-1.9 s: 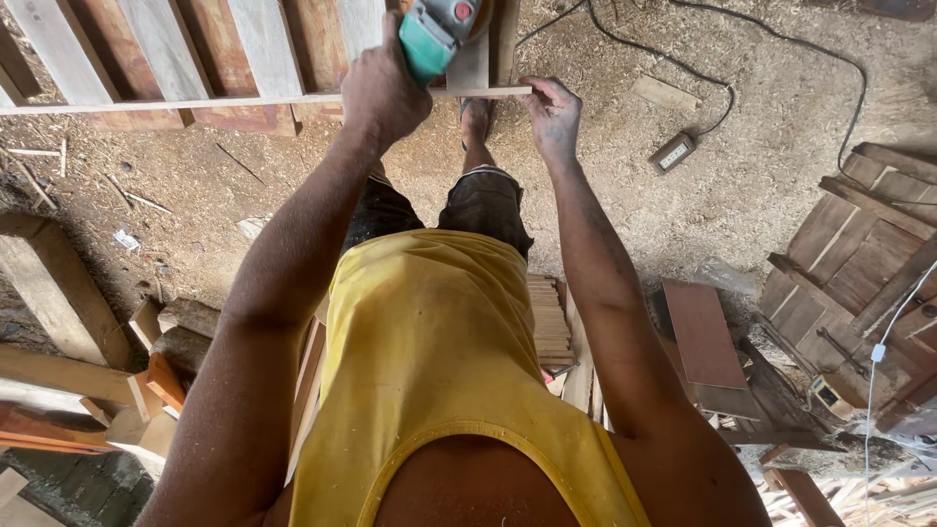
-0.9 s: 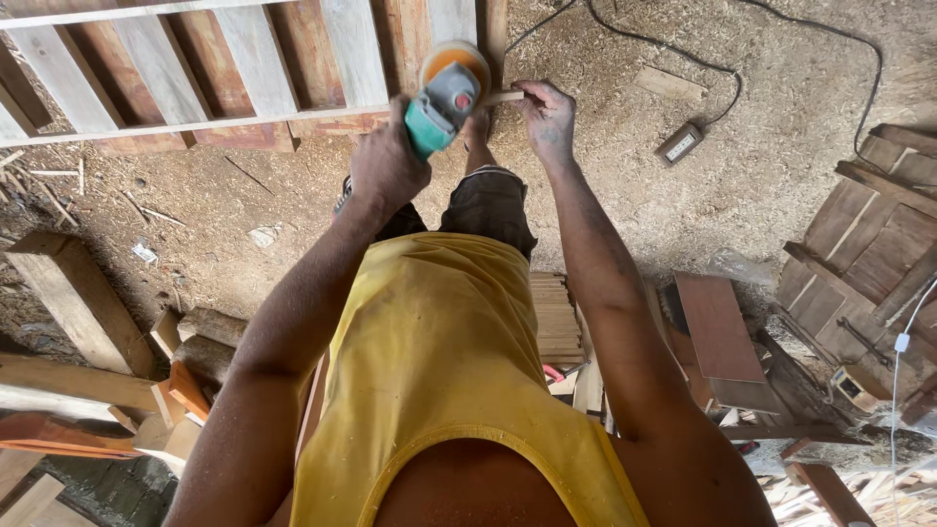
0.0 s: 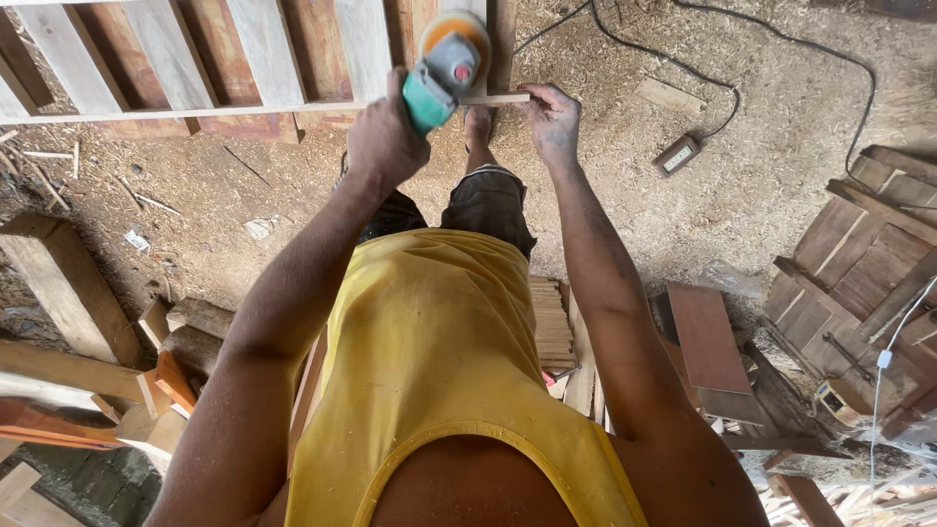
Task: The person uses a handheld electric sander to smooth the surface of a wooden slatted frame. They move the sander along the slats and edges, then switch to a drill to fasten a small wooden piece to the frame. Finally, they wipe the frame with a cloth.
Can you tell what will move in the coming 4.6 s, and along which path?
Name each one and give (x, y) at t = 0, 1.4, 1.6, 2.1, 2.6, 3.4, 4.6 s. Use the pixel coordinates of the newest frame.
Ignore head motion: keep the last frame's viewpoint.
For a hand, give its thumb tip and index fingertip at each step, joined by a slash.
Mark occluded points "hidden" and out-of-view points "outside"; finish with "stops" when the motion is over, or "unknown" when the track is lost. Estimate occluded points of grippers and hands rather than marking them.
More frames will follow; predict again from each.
green and grey electric disc sander: (444, 76) (310, 59) (261, 47) (207, 197) (130, 243) (99, 123) (99, 89)
wooden slatted frame: (271, 56) (169, 71) (182, 73) (187, 86) (223, 83) (279, 48) (297, 46)
left hand: (406, 133)/(394, 78) (312, 130)/(270, 77) (274, 104)/(221, 57) (238, 240)/(181, 213) (183, 261)/(126, 256) (158, 177)/(84, 155) (158, 139)/(73, 112)
right hand: (514, 100)/(516, 88) (436, 120)/(439, 82) (412, 119)/(418, 82) (307, 151)/(281, 104) (304, 98)/(309, 93) (319, 108)/outside (331, 102)/outside

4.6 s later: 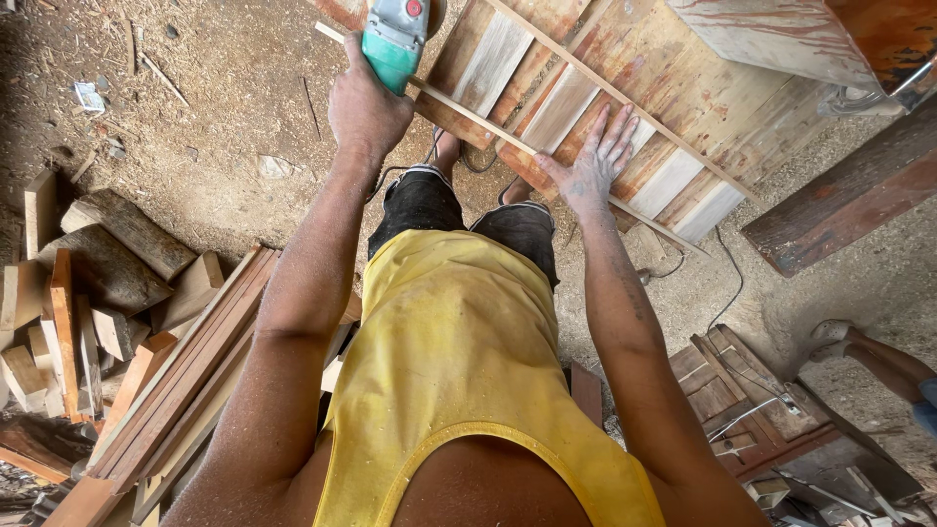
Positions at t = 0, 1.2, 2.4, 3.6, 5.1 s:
green and grey electric disc sander: (395, 32) (540, 112) (739, 227) (481, 161) (463, 109)
wooden slatted frame: (559, 114) (582, 154) (643, 141) (545, 129) (588, 168)
left hand: (399, 98)/(357, 32) (513, 160)/(505, 102) (694, 247)/(725, 211) (455, 210)/(447, 157) (406, 119)/(448, 79)
right hand: (534, 158)/(612, 106) (553, 247)/(616, 221) (608, 343)/(635, 344) (570, 230)/(624, 212) (554, 181)/(609, 199)

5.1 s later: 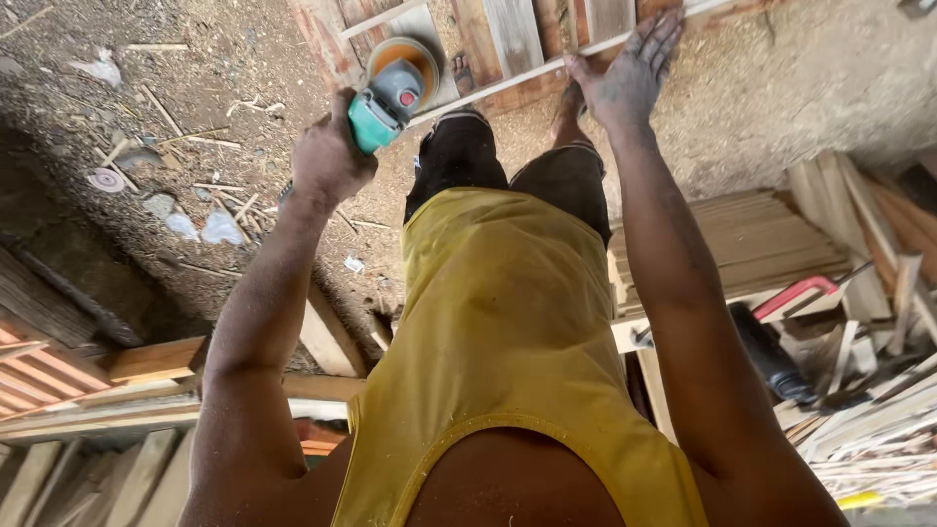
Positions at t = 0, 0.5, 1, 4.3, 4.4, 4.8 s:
green and grey electric disc sander: (389, 100) (427, 82) (443, 62) (532, 27) (547, 25) (584, 2)
wooden slatted frame: (564, 18) (541, 40) (539, 28) hidden outside (607, 13)
left hand: (355, 152)/(350, 91) (381, 118)/(392, 61) (413, 100)/(411, 38) (480, 57)/(499, 5) (507, 58)/outside (583, 64)/outside
right hand: (571, 62)/(666, 12) (588, 55)/(633, 46) (587, 45)/(626, 41) unknown

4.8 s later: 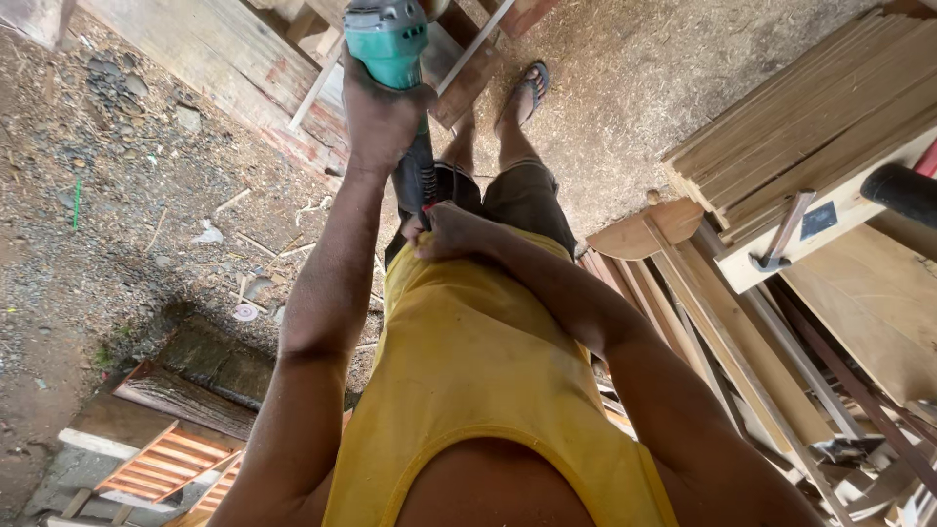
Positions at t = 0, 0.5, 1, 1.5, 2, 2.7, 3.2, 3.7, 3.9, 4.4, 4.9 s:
green and grey electric disc sander: (388, 44) outside outside outside outside outside outside outside outside outside outside
black power cord: hidden (537, 151) (531, 150) (535, 142) (542, 129) (546, 127) (552, 137) (571, 119) (574, 111) (587, 99) (581, 107)
left hand: (428, 87)/(387, 31) (393, 62)/outside (449, 22)/outside (435, 18)/outside (445, 28)/outside (422, 54)/outside (425, 18)/outside outside outside (465, 6)/outside outside
right hand: (425, 248)/(425, 231) (536, 158)/(542, 159) (540, 138)/(544, 147) (541, 137)/(547, 136) (541, 133)/(548, 135) (542, 142)/(546, 142) (545, 133)/(550, 135) (575, 110)/(582, 107) (577, 109)/(582, 107) (583, 111)/(585, 110) (583, 105)/(589, 104)

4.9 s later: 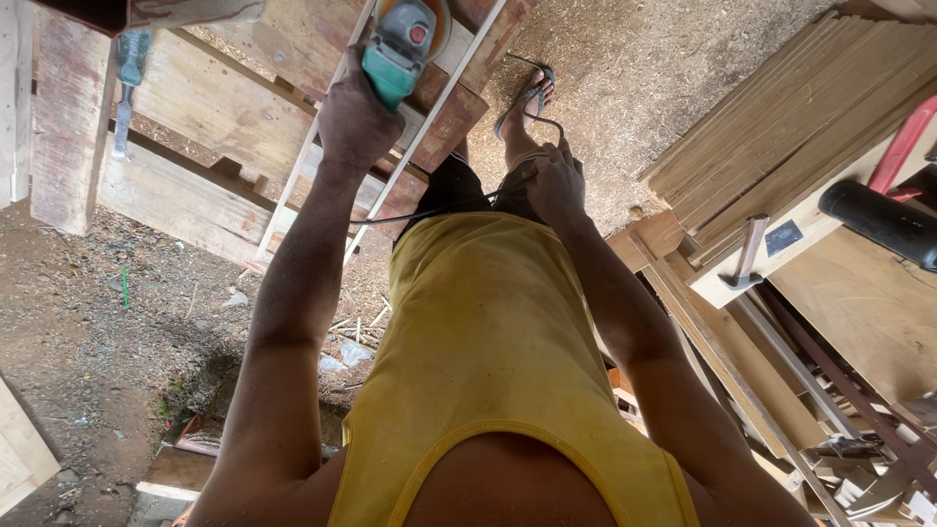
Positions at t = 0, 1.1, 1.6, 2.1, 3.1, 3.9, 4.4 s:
green and grey electric disc sander: (400, 48) (429, 6) outside (441, 5) outside outside outside
black power cord: (527, 176) (546, 148) (550, 145) (558, 138) (636, 27) (657, 27) (657, 21)
left hand: (384, 105)/(366, 49) (404, 71)/outside (404, 41)/outside (415, 65)/outside (449, 4)/outside outside outside
right hand: (527, 175)/(535, 171) (532, 176)/(538, 165) (534, 177)/(541, 167) (539, 171)/(543, 166) (556, 97)/(562, 93) (562, 110)/(566, 106) (567, 114)/(569, 108)

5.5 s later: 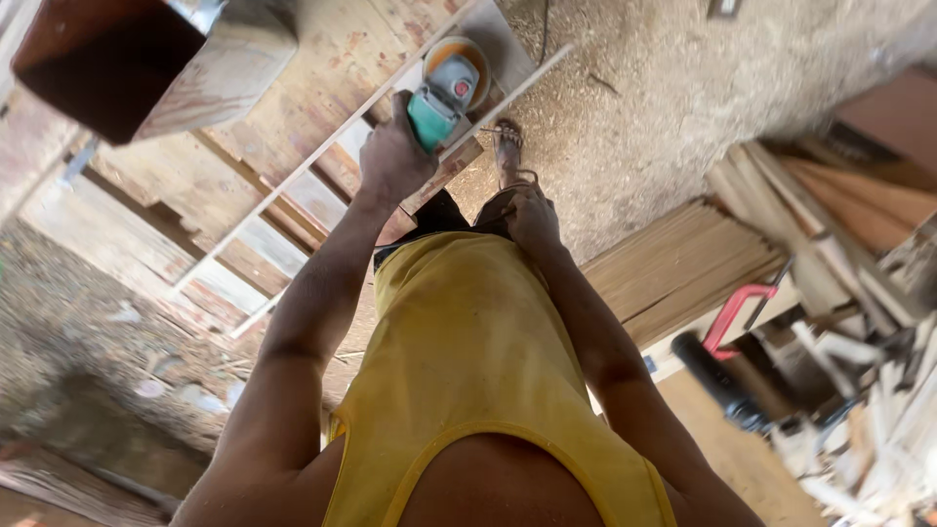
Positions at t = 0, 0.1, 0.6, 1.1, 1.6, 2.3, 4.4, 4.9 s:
green and grey electric disc sander: (445, 97) (421, 134) (324, 326) (354, 324) (336, 327) (439, 207) hidden hidden
wooden slatted frame: (373, 158) (373, 158) (373, 158) (352, 240) (362, 221) (331, 245) (389, 193) (370, 163)
black power cord: (515, 198) (470, 234) (249, 401) (249, 305) stops
left hand: (424, 155)/(409, 99) (405, 189)/(382, 139) (355, 354)/(311, 345) (385, 356)/(349, 350) (371, 353)/(331, 350) (453, 245)/(414, 225) unknown
right hand: (507, 216)/(508, 212) (501, 227)/(503, 221) (460, 268)/(454, 257) (455, 253)/(432, 212) (479, 214)/(462, 166) (611, 154)/(626, 94) (423, 197)/(417, 189) (435, 153)/(430, 142)

